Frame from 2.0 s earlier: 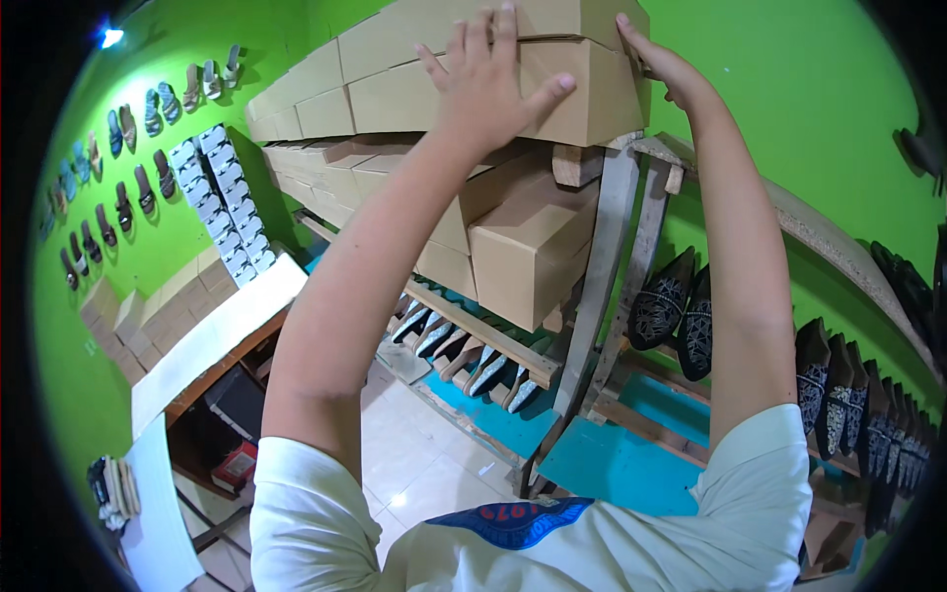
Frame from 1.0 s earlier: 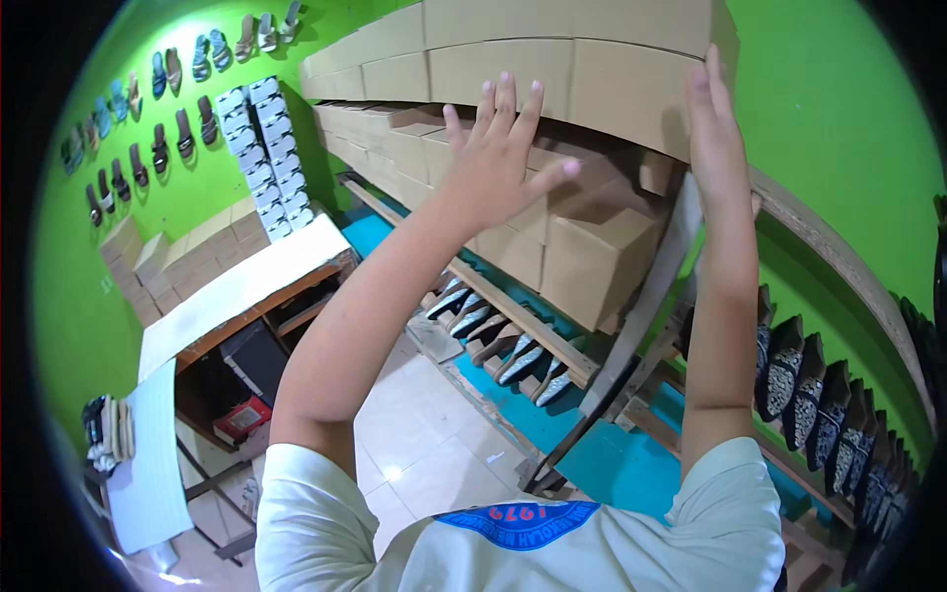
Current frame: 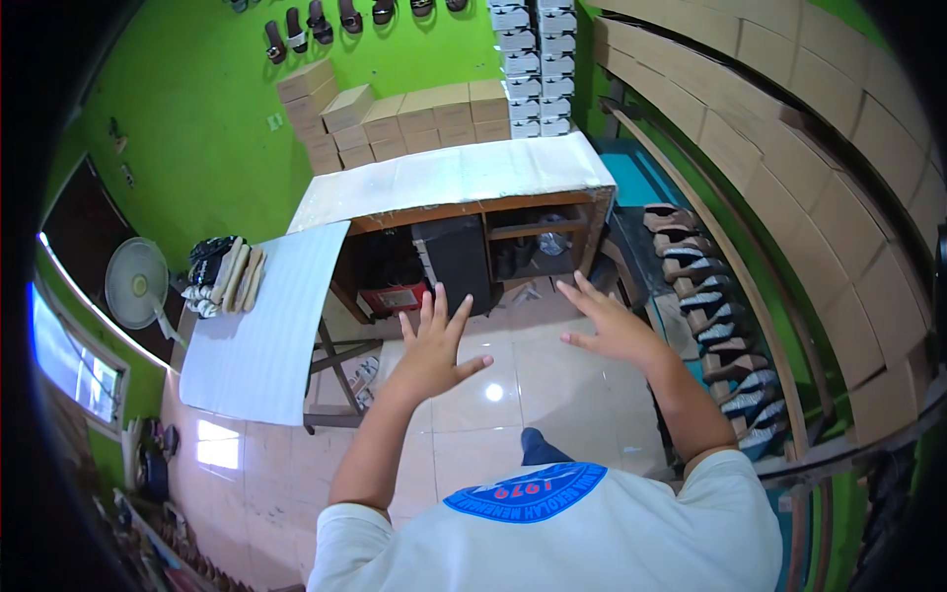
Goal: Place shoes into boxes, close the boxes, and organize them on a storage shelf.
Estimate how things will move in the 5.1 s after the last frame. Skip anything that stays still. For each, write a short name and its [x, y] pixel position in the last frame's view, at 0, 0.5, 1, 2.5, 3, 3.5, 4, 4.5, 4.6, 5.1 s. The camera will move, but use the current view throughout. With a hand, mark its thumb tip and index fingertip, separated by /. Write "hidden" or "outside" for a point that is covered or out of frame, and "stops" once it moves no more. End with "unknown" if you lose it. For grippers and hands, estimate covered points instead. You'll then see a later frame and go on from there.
brown cardboard shoebox: [303, 81] [303, 81] [303, 81] [303, 81] [303, 81] [315, 66] [376, 100] [379, 148] [379, 148] [388, 142]
brown cardboard shoebox: [311, 108] [311, 108] [311, 108] [311, 108] [306, 112] [321, 92] [367, 118] [373, 155] [372, 156] [375, 120]
right hand: [565, 339]/[562, 281] [505, 251]/[505, 218] [451, 198]/[450, 180] [332, 105]/[338, 105] [306, 87]/[319, 84] [335, 74]/[345, 68] [398, 124]/[410, 124] [402, 173]/[407, 170] [405, 172]/[410, 170] [411, 153]/[422, 156]

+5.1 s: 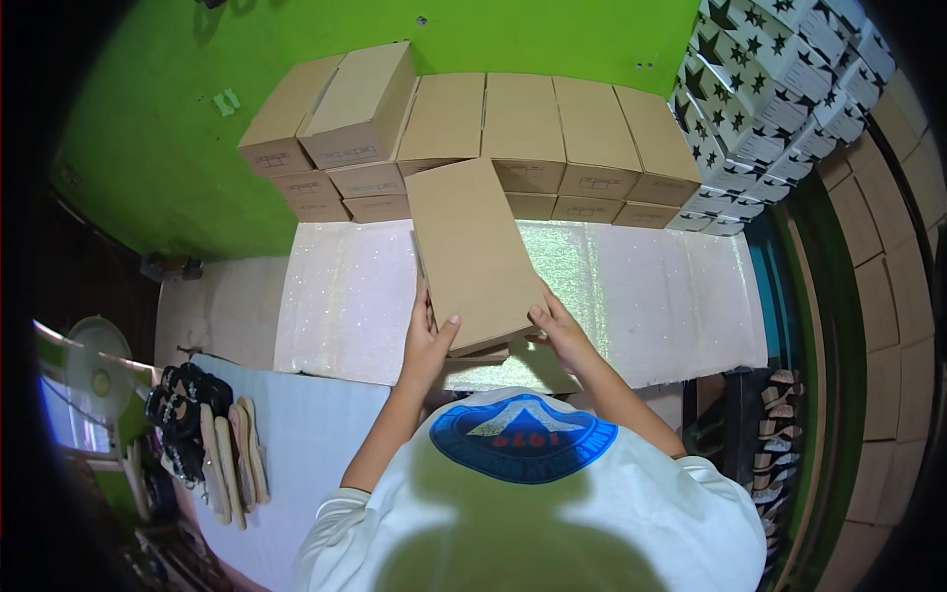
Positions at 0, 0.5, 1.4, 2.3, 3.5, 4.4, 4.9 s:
brown cardboard shoebox: [472, 255] [592, 288] [591, 286] [569, 294] [564, 298] stops
left hand: [451, 315]/[420, 278] [552, 341]/[544, 305] [527, 300]/[504, 277] [518, 281]/[494, 246] [486, 302]/[477, 278] [511, 310]/[491, 277] [522, 368]/[526, 351]
right hand: [528, 307]/[534, 278] [661, 328]/[647, 309] [651, 301]/[656, 286] [635, 271]/[639, 257] [637, 301]/[642, 276] [630, 314]/[648, 285] [620, 364]/[615, 345]

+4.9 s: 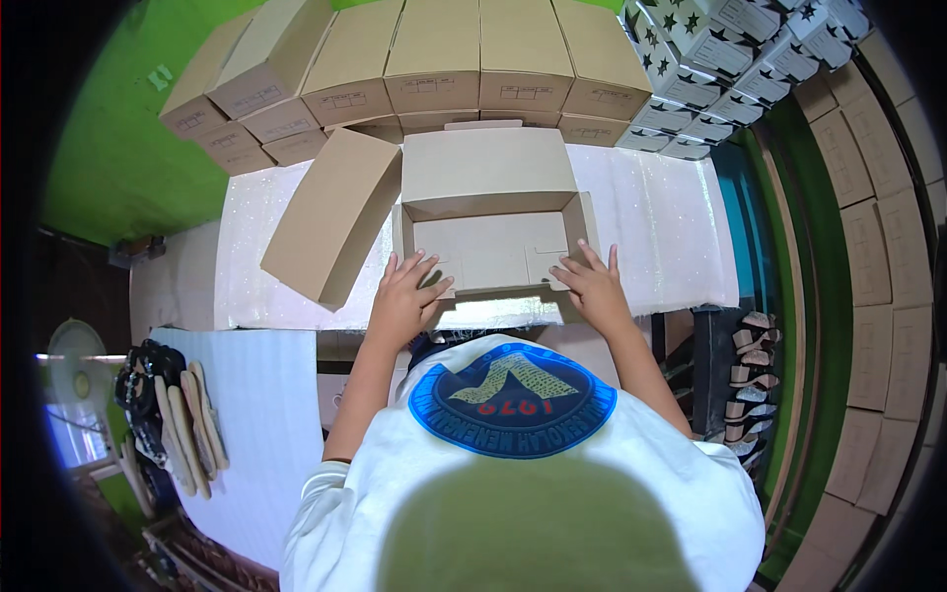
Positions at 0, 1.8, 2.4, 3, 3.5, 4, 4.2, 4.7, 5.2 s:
left hand: [445, 302]/[449, 283] [427, 238]/[406, 195] [403, 233]/[394, 204] [403, 232]/[395, 211] [407, 228]/[397, 212] [419, 323]/[386, 284] [418, 368]/[388, 328] [430, 431]/[412, 393] [418, 507]/[400, 481]
right hand: [562, 295]/[554, 274] [561, 221]/[560, 195] [581, 224]/[569, 199] [579, 223]/[566, 202] [579, 218]/[570, 190] [505, 282]/[507, 256] [457, 346]/[454, 318] [459, 433]/[463, 401] unknown

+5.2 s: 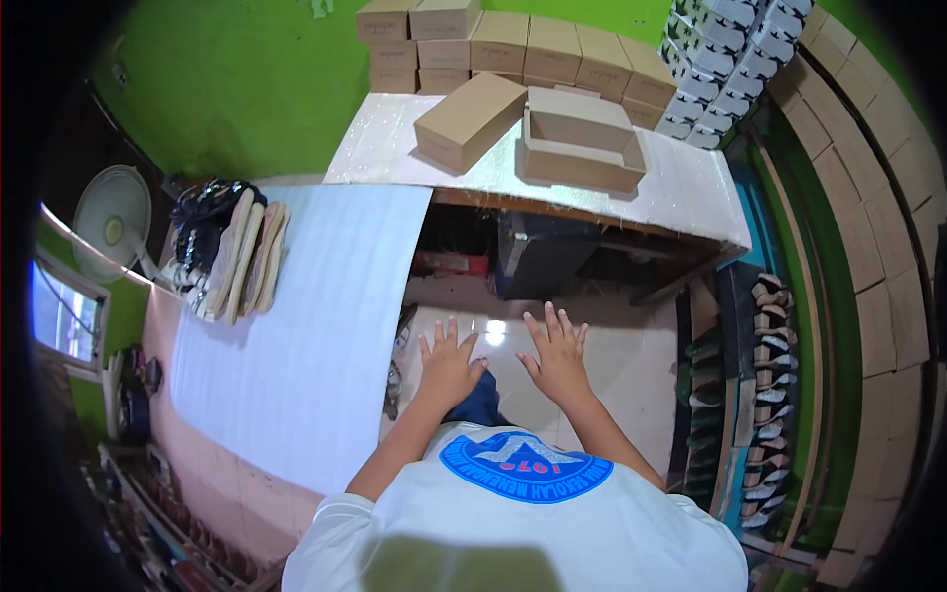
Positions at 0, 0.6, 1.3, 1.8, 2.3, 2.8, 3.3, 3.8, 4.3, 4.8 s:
beige mule with pink insole: [260, 256] [260, 256] [260, 256] [259, 255] [276, 239] [289, 250] [321, 310] [427, 387] [489, 370] [547, 276]
beige mule with pink insole: [274, 259] [274, 259] [274, 259] [277, 256] [294, 244] [313, 254] [354, 319] [462, 359] [521, 344] [575, 269]
left hand: [484, 364]/[473, 331] [413, 422]/[409, 392] [307, 442]/[301, 417] [232, 345]/[220, 314] [239, 308]/[228, 271] [244, 296]/[229, 260] [278, 305]/[291, 295] [365, 367]/[394, 331] [449, 347]/[467, 315] [509, 263]/[515, 225]

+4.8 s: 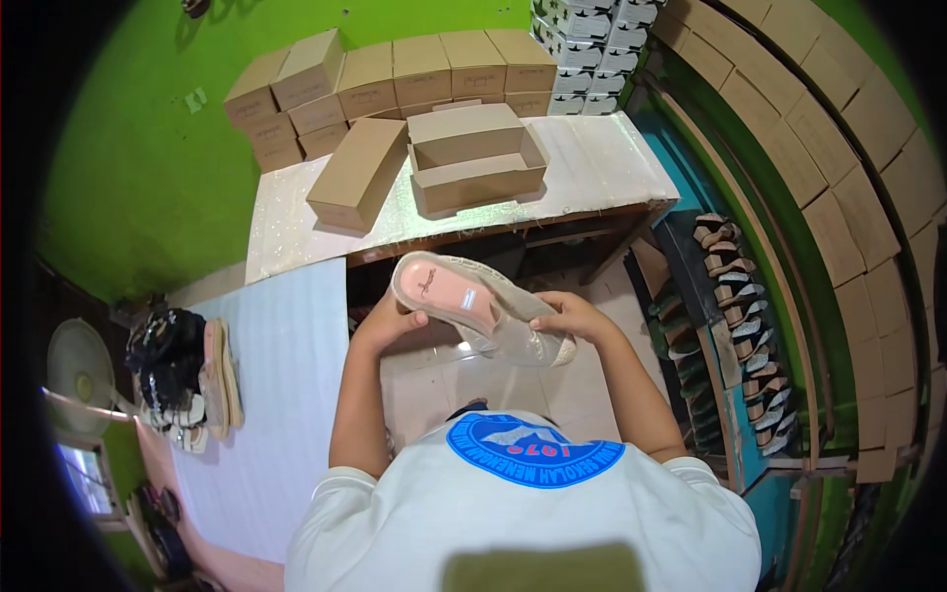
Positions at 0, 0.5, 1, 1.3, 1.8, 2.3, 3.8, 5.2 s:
beige mule with pink insole: [476, 308] [517, 205] [504, 124] [507, 122] [494, 130] [500, 126] [475, 128] [470, 141]
beige mule with pink insole: [503, 289] [494, 215] [487, 134] [472, 138] [465, 165] [469, 165] [484, 160] [480, 161]
left hand: [429, 319]/[427, 272] [464, 234]/[465, 182] [453, 147]/[441, 138] [431, 148]/[422, 147] [440, 183]/[418, 179] [439, 199]/[437, 172] [449, 195]/[451, 166] [451, 198]/[446, 175]
right hand: [533, 327]/[521, 308] [558, 227]/[541, 231] [531, 137]/[521, 149] [525, 128]/[521, 140] [513, 135]/[509, 144] [524, 133]/[518, 141] [509, 145]/[503, 132] [500, 160]/[491, 146]

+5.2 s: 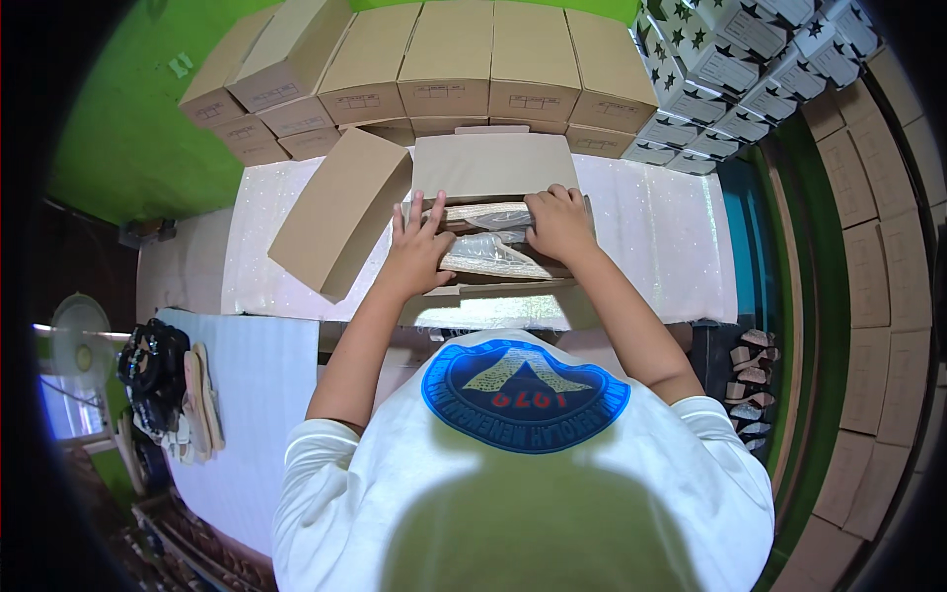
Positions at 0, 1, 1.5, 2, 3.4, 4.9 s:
left hand: [451, 276]/[452, 241] [467, 281]/[460, 227] [463, 263]/[447, 215] [445, 264]/[419, 206] [434, 207]/[406, 187] [492, 290]/[489, 239]
right hand: [532, 227]/[526, 204] [524, 278]/[522, 214] [528, 268]/[522, 220] [549, 250]/[553, 205] [553, 206]/[569, 169] [498, 293]/[492, 253]

